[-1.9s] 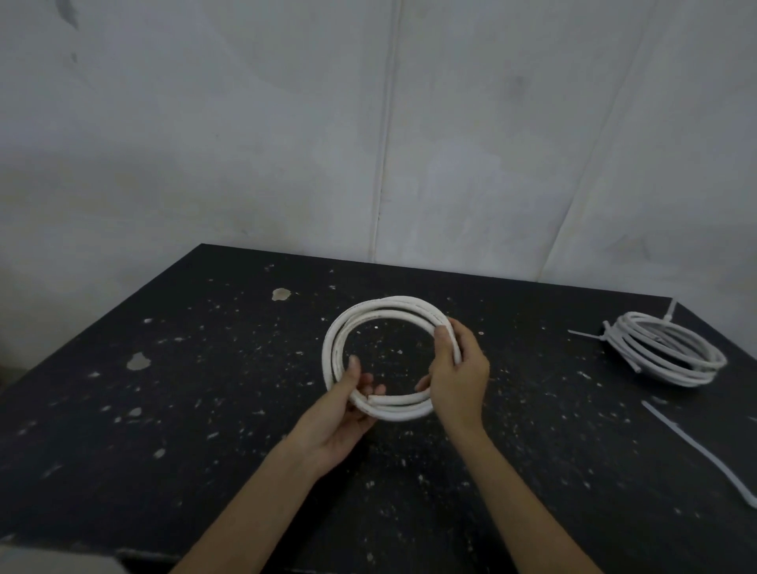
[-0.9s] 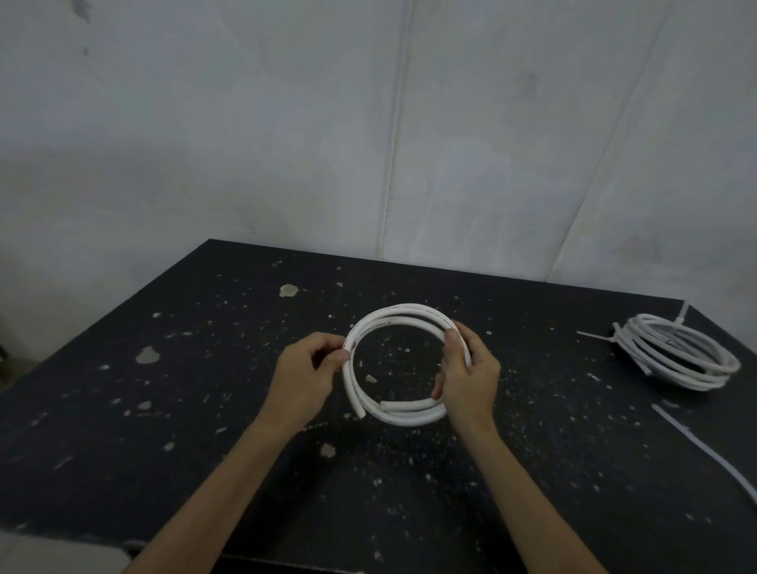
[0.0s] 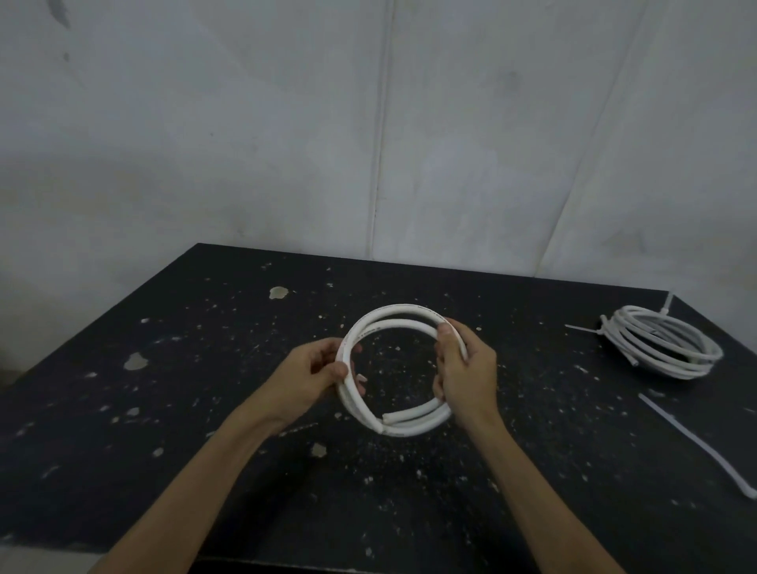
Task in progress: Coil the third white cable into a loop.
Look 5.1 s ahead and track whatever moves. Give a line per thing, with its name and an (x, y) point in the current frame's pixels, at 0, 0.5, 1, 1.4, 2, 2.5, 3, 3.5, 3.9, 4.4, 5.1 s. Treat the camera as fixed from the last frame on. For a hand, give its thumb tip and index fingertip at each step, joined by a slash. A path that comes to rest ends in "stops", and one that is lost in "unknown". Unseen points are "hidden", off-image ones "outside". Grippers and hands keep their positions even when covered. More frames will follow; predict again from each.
white coiled cable: (401, 370) (396, 377) (389, 373) (379, 372) (382, 365) (370, 375) (384, 380) (409, 378) (417, 377) (415, 377) (510, 354)
left hand: (346, 363)/(363, 350) (349, 376)/(359, 370) (339, 369)/(352, 370) (326, 360)/(344, 365) (345, 372)/(338, 352) (341, 386)/(339, 342) (333, 349)/(347, 375) (363, 351)/(377, 328) (380, 337)/(393, 349) (384, 339)/(382, 371) (494, 324)/(491, 337)
right hand: (443, 324)/(426, 320) (432, 330)/(422, 322) (427, 330)/(416, 316) (375, 399)/(415, 314) (407, 340)/(414, 353) (419, 328)/(408, 303) (418, 333)/(400, 324) (439, 331)/(427, 314) (453, 346)/(438, 331) (456, 344)/(439, 352) (557, 315)/(550, 341)

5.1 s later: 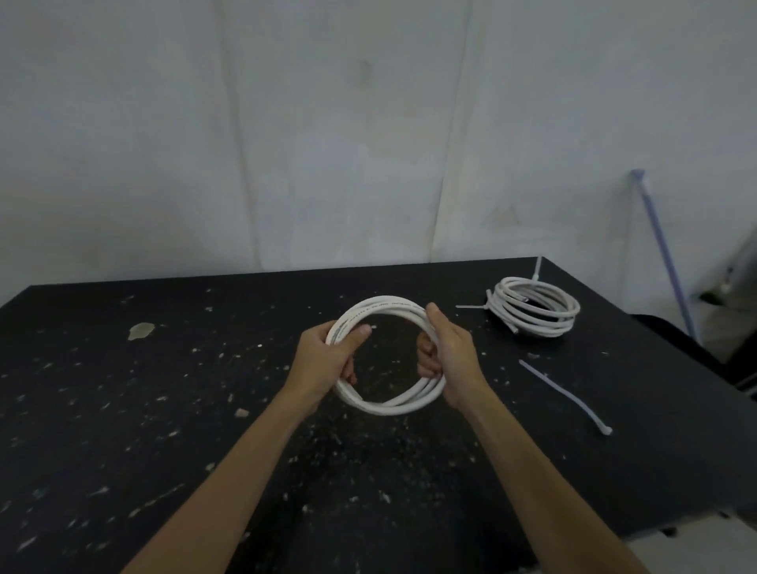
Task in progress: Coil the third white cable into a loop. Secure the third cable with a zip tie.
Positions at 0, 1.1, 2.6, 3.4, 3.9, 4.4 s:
white coiled cable: (387, 355) (456, 358) (405, 339) (406, 375) (396, 382) (385, 387)
white zip tie: (568, 394) (563, 386) (441, 352) (437, 345) (408, 351) (403, 347)
left hand: (367, 327)/(364, 341) (426, 317)/(435, 332) (364, 309)/(372, 314) (357, 349)/(376, 378) (345, 351)/(367, 394) (364, 332)/(393, 359)
right hand: (426, 305)/(422, 334) (562, 388)/(569, 384) (456, 363)/(443, 364) (423, 344)/(422, 339) (407, 336)/(400, 328) (400, 344)/(393, 338)

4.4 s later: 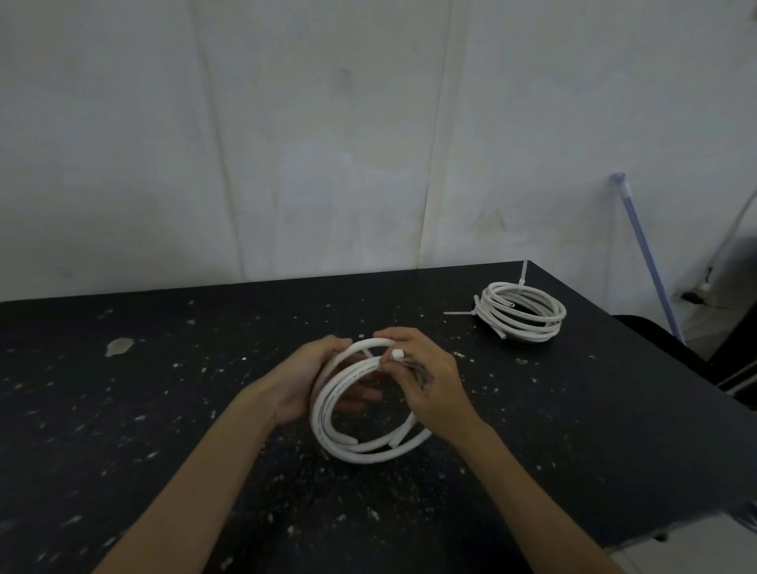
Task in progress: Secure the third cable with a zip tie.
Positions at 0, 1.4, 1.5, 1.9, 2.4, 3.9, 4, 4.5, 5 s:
white coiled cable: (371, 400) (362, 404) (361, 403) (357, 404) (358, 403) (335, 400) (337, 399) (335, 399) (313, 401)
white zip tie: (388, 360) (372, 334) (370, 332) (368, 332) (363, 332) (336, 338) (337, 336) (338, 345) (309, 352)
left hand: (350, 344)/(379, 371) (353, 336)/(356, 327) (350, 336)/(354, 322) (349, 336)/(354, 325) (351, 335)/(359, 326) (336, 341)/(338, 339) (340, 342)/(341, 340) (330, 346)/(328, 336) (296, 367)/(300, 326)
right hand: (386, 356)/(379, 349) (379, 337)/(377, 324) (379, 335)/(376, 320) (377, 333)/(380, 308) (366, 334)/(360, 319) (338, 339)/(338, 344) (337, 334)/(347, 345) (342, 345)/(324, 366) (318, 354)/(300, 379)

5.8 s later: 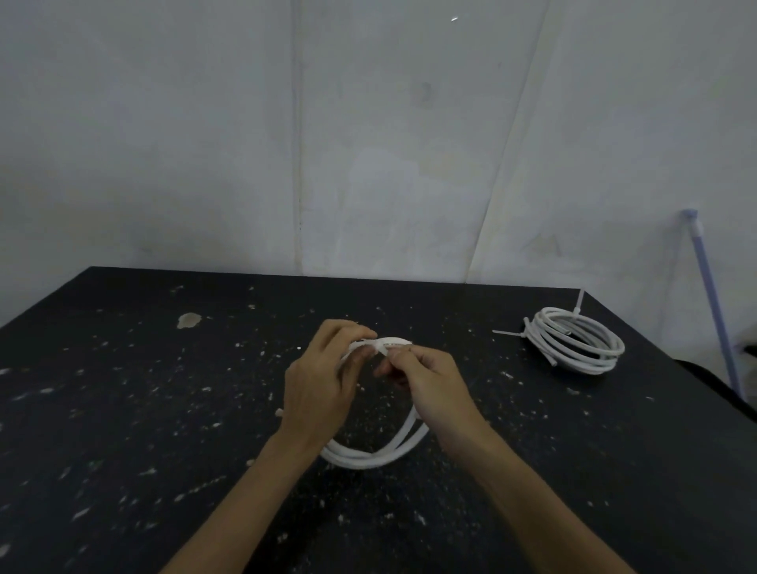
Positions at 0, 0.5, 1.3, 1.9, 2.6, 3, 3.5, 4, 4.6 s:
white coiled cable: (371, 402) (371, 402) (376, 404) (379, 402) (380, 403) (379, 409) (404, 388) (450, 399) (571, 319)
white zip tie: (381, 348) (388, 353) (388, 358) (388, 356) (390, 349) (400, 340) (411, 330) (456, 341) (585, 284)
left hand: (367, 341)/(371, 334) (380, 357)/(384, 349) (379, 359)/(393, 344) (383, 348)/(386, 343) (390, 349)/(394, 347) (383, 348)/(383, 349) (357, 354)/(371, 345) (401, 363)/(410, 359) (547, 294)/(534, 280)
right hand: (390, 347)/(372, 375) (391, 361)/(384, 385) (388, 373)/(395, 387) (395, 375)/(400, 391) (392, 351)/(393, 379) (444, 345)/(434, 346) (454, 352)/(435, 338) (498, 361)/(479, 354) (623, 314)/(616, 302)

